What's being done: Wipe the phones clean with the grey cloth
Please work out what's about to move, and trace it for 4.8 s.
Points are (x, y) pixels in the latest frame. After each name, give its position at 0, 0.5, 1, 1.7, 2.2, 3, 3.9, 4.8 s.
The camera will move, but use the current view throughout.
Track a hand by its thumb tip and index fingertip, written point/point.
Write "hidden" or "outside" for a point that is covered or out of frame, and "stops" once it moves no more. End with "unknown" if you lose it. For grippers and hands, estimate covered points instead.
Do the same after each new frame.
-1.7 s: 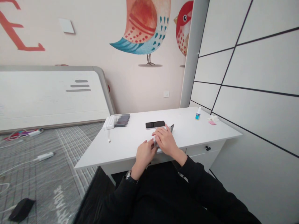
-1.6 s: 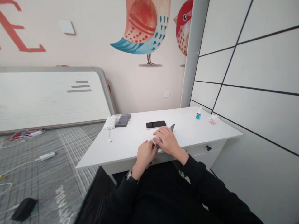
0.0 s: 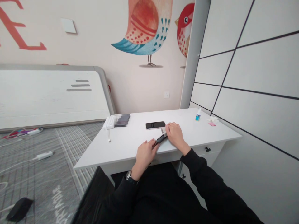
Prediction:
black smartphone: (161, 139) (161, 139) (160, 140) (160, 139) (165, 134) (160, 140) (164, 136) (160, 129)
grey cleaning cloth: (164, 131) (163, 133) (157, 139) (161, 133) (154, 142) (159, 136) (169, 132) (158, 128)
left hand: (158, 146)/(155, 145) (158, 146)/(155, 145) (158, 146)/(155, 145) (158, 146)/(154, 146) (157, 147)/(153, 146) (158, 146)/(155, 145) (162, 140)/(162, 137) (165, 132)/(161, 131)
right hand: (162, 128)/(163, 127) (161, 129)/(162, 130) (158, 134)/(156, 137) (160, 130)/(160, 130) (152, 139)/(149, 140) (160, 131)/(159, 133) (166, 126)/(167, 127) (159, 119)/(154, 126)

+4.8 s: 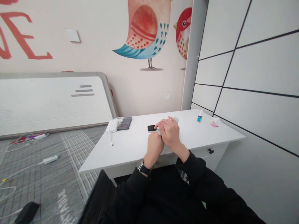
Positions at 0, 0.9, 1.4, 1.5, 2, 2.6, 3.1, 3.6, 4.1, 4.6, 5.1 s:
grey cleaning cloth: (159, 131) (156, 123) (157, 124) (160, 122) (160, 122) (159, 124) (159, 124) (159, 124) (161, 123) stops
right hand: (160, 122)/(156, 129) (148, 124)/(150, 122) (152, 125)/(153, 121) (156, 123)/(156, 118) (157, 123)/(158, 120) (157, 124)/(155, 123) (157, 122)/(156, 121) (157, 123)/(156, 121) (157, 122)/(159, 119) (157, 121)/(160, 117) (157, 121)/(160, 117)

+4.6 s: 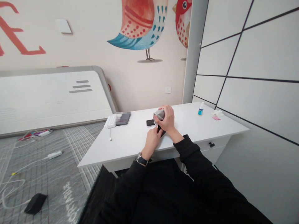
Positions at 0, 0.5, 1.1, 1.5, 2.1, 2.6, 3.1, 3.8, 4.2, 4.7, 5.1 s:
right hand: (154, 115)/(158, 111) (154, 115)/(158, 111) (155, 118)/(156, 115) (156, 118)/(157, 115) (155, 119)/(154, 116) (156, 118)/(157, 111) (157, 118)/(157, 113) (157, 119)/(157, 113) (157, 120)/(155, 115) (158, 120)/(159, 116) (158, 121)/(156, 117)

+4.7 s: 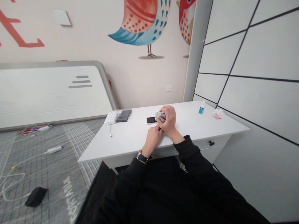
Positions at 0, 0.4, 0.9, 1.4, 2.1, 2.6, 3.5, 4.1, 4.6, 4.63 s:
right hand: (159, 117)/(160, 113) (159, 118)/(157, 115) (158, 119)/(156, 114) (159, 118)/(159, 113) (159, 117)/(159, 114) (160, 117)/(158, 116) (159, 116)/(161, 110) (158, 109)/(160, 114) (156, 118)/(151, 116) (156, 118)/(152, 116)

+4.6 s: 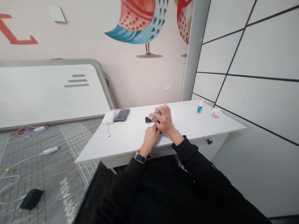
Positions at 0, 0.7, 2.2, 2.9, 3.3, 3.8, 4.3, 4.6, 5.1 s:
black smartphone: (158, 128) (160, 127) (161, 125) (160, 128) (161, 126) (162, 127) (161, 126) (165, 125) (163, 128)
grey cleaning cloth: (156, 115) (156, 113) (155, 118) (155, 114) (158, 118) (157, 119) (163, 119) (171, 118) (170, 124)
right hand: (154, 117)/(150, 115) (154, 109)/(154, 111) (147, 111)/(150, 112) (152, 108)/(153, 114) (153, 109)/(156, 113) (154, 109)/(148, 106) (165, 105)/(167, 116) (179, 106)/(177, 117) (169, 115)/(171, 115)

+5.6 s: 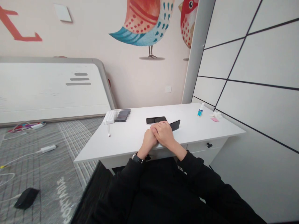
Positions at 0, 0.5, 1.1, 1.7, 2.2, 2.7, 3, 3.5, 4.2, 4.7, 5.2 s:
black smartphone: (172, 127) (165, 130) (165, 129) (163, 130) (173, 125) (163, 130) (173, 125) (163, 130) (164, 130) (163, 130) (173, 126)
grey cleaning cloth: (170, 125) (169, 125) (169, 126) (163, 126) hidden hidden hidden hidden hidden (164, 125) hidden
right hand: (152, 128)/(151, 129) (166, 122)/(168, 120) (165, 122)/(167, 119) (161, 125)/(163, 123) (155, 128)/(153, 131) (162, 124)/(163, 123) (155, 128)/(155, 130) (162, 123)/(162, 126) (163, 122)/(164, 123) (162, 124)/(164, 121) (155, 127)/(153, 130)

